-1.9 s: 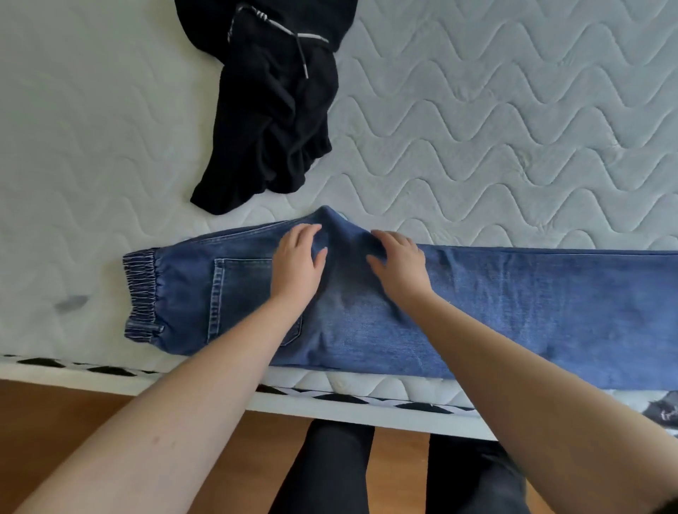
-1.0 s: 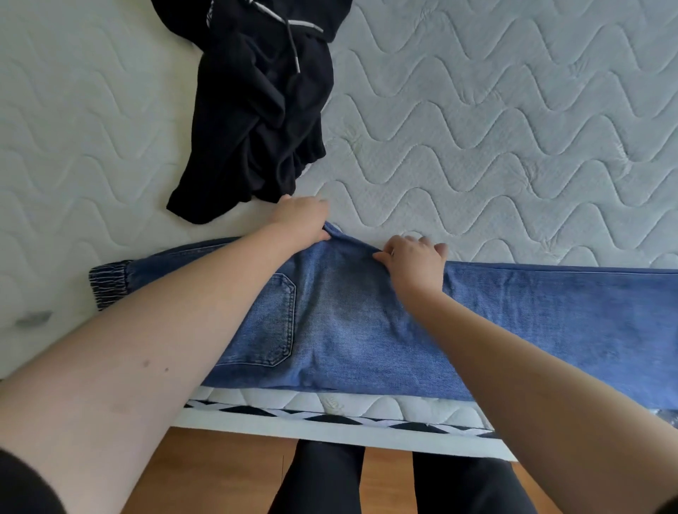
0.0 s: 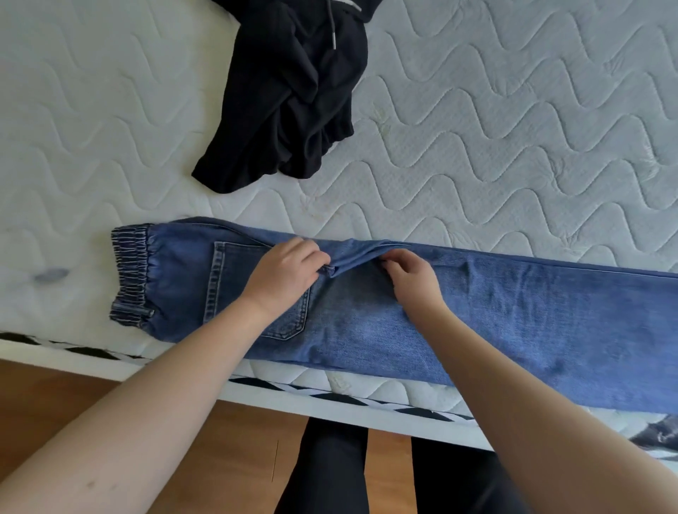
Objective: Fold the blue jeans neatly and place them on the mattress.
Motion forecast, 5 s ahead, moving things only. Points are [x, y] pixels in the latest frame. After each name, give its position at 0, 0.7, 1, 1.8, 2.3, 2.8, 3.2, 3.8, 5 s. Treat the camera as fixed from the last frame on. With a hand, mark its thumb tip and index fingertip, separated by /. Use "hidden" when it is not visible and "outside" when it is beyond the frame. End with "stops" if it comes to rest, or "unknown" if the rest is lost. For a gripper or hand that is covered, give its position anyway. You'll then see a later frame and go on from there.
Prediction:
blue jeans: [390, 316] [393, 315] [403, 315] [410, 312] [410, 312] [410, 312] [429, 306] [434, 307] [332, 298]
left hand: [306, 272]/[318, 264] [307, 248]/[309, 236] [334, 268]/[326, 231] [335, 282]/[333, 247] [413, 278]/[412, 248] [541, 347]/[575, 300] [536, 354]/[580, 298] [547, 341]/[572, 300] [327, 294]/[327, 274]
right hand: [390, 262]/[376, 257] [336, 279]/[340, 247] [361, 275]/[377, 241] [385, 282]/[391, 247] [502, 295]/[519, 266] [668, 337]/outside outside outside [355, 303]/[367, 274]

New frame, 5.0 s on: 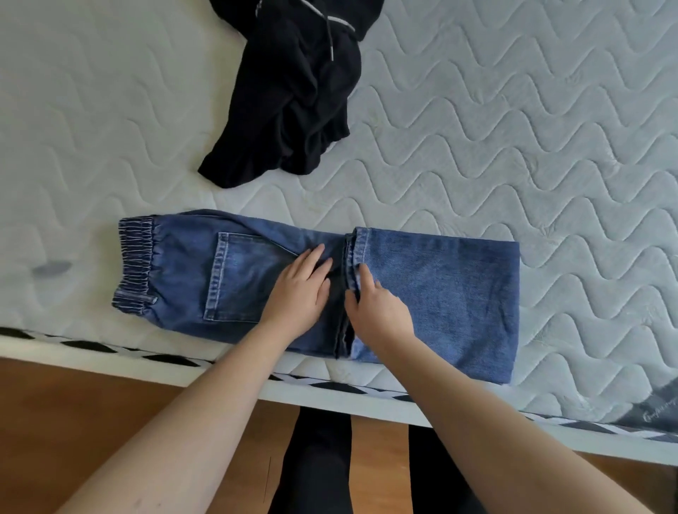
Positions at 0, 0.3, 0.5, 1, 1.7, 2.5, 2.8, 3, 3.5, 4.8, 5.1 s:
blue jeans: [328, 295] [330, 295] [331, 293] [330, 295] [332, 290] [346, 292] [333, 291] [318, 292] [399, 320] [424, 305] [416, 306]
left hand: [325, 280]/[325, 264] [342, 266]/[334, 275] [364, 277]/[336, 281] [351, 306]/[337, 291] [336, 327]/[325, 326] [166, 258]/[131, 260] [159, 267]/[143, 250] [160, 283]/[142, 250] [357, 310]/[357, 220] [449, 255]/[417, 253] [425, 263]/[396, 256]
right hand: [353, 286]/[363, 261] [367, 304]/[365, 294] [369, 336]/[357, 311] [395, 271]/[386, 242] [352, 267]/[354, 232] [316, 275]/[338, 242] [314, 274]/[337, 241] [314, 273]/[336, 240] [407, 270]/[389, 247] [497, 291]/[495, 286] [491, 286]/[525, 268]

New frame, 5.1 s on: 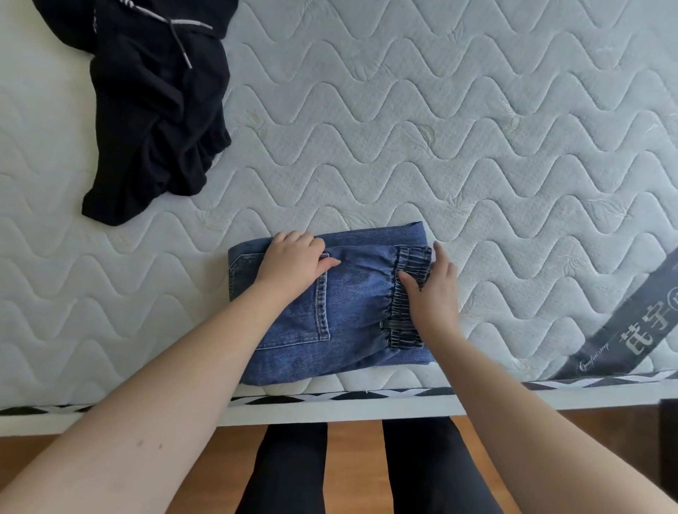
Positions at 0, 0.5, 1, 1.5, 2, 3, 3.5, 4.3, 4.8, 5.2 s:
left hand: [334, 261]/[309, 257] [334, 255]/[310, 255] [355, 293]/[352, 254] [289, 272]/[263, 235] [279, 317]/[250, 285] unknown
right hand: [402, 271]/[435, 245] [370, 271]/[378, 238] [387, 282]/[402, 249] [390, 277]/[447, 253] [375, 299]/[414, 276] unknown

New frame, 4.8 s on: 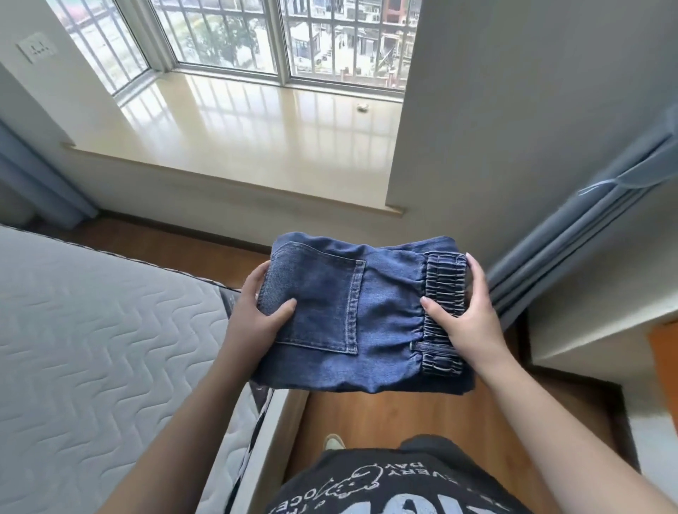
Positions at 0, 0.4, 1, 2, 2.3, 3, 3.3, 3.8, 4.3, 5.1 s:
blue jeans: [366, 315] [399, 246] [359, 182] [227, 138] [195, 141] [89, 179] [59, 193] [33, 226] [62, 277] [84, 310]
left hand: [294, 302]/[274, 262] [337, 239]/[316, 209] [306, 194]/[279, 173] [191, 165]/[158, 156] [162, 169]/[124, 166] [55, 216]/[8, 218] [25, 228]/outside outside [22, 307]/[7, 319] [20, 329]/[30, 345]
right hand: [424, 302]/[463, 257] [439, 235]/[472, 195] [387, 169]/[399, 134] [243, 121]/[238, 92] [208, 123]/[197, 95] [100, 153]/[88, 126] [69, 166]/[53, 143] [45, 200]/[43, 199] [80, 246]/[79, 250] [81, 278]/[95, 272]

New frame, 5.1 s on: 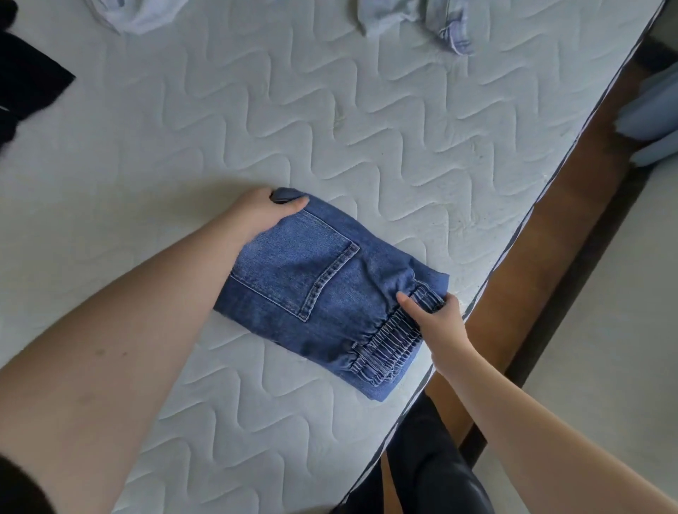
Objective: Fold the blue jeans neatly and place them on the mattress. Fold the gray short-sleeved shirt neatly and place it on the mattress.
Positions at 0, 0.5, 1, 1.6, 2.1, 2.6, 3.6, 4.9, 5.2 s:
left hand: [310, 199]/[291, 207] [299, 204]/[281, 188] [312, 268]/[298, 237] [373, 345]/[352, 311] [392, 388]/[370, 332] [370, 399]/[364, 375] unknown
right hand: [397, 294]/[424, 292] [409, 298]/[441, 295] [341, 256]/[347, 221] [388, 284]/[403, 252] [394, 306]/[420, 266] [407, 346]/[415, 305] outside outside outside

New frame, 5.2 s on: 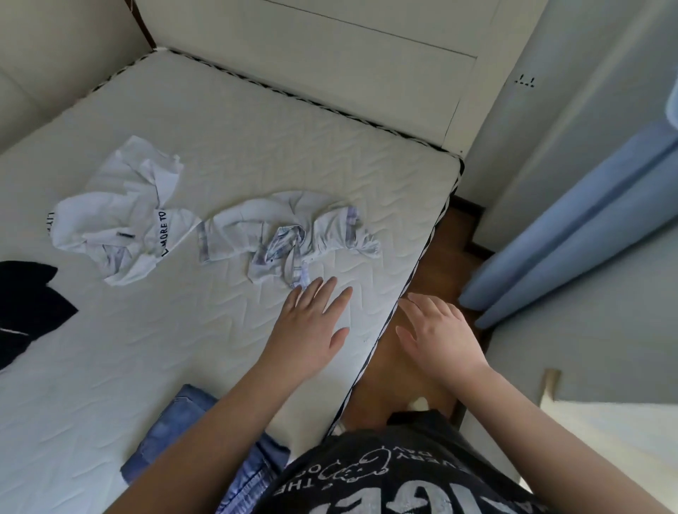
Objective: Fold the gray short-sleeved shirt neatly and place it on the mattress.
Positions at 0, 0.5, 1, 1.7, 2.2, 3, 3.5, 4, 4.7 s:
gray short-sleeved shirt: [288, 233] [288, 233] [288, 233] [288, 233] [290, 237] [279, 212] [288, 224] [280, 224] [289, 230]
left hand: [340, 328]/[340, 293] [369, 275]/[352, 252] [349, 277]/[330, 253] [353, 240]/[337, 228] [358, 247]/[347, 242] [320, 206]/[300, 197] [261, 157]/[262, 153] [227, 151]/[211, 155] [206, 203]/[199, 210]
right hand: [402, 336]/[406, 309] [408, 240]/[398, 220] [374, 231]/[363, 218] [385, 227]/[369, 227] [364, 249]/[370, 245] [312, 175]/[313, 183] [317, 185]/[299, 178] [315, 189]/[322, 194] [352, 158]/[352, 159]

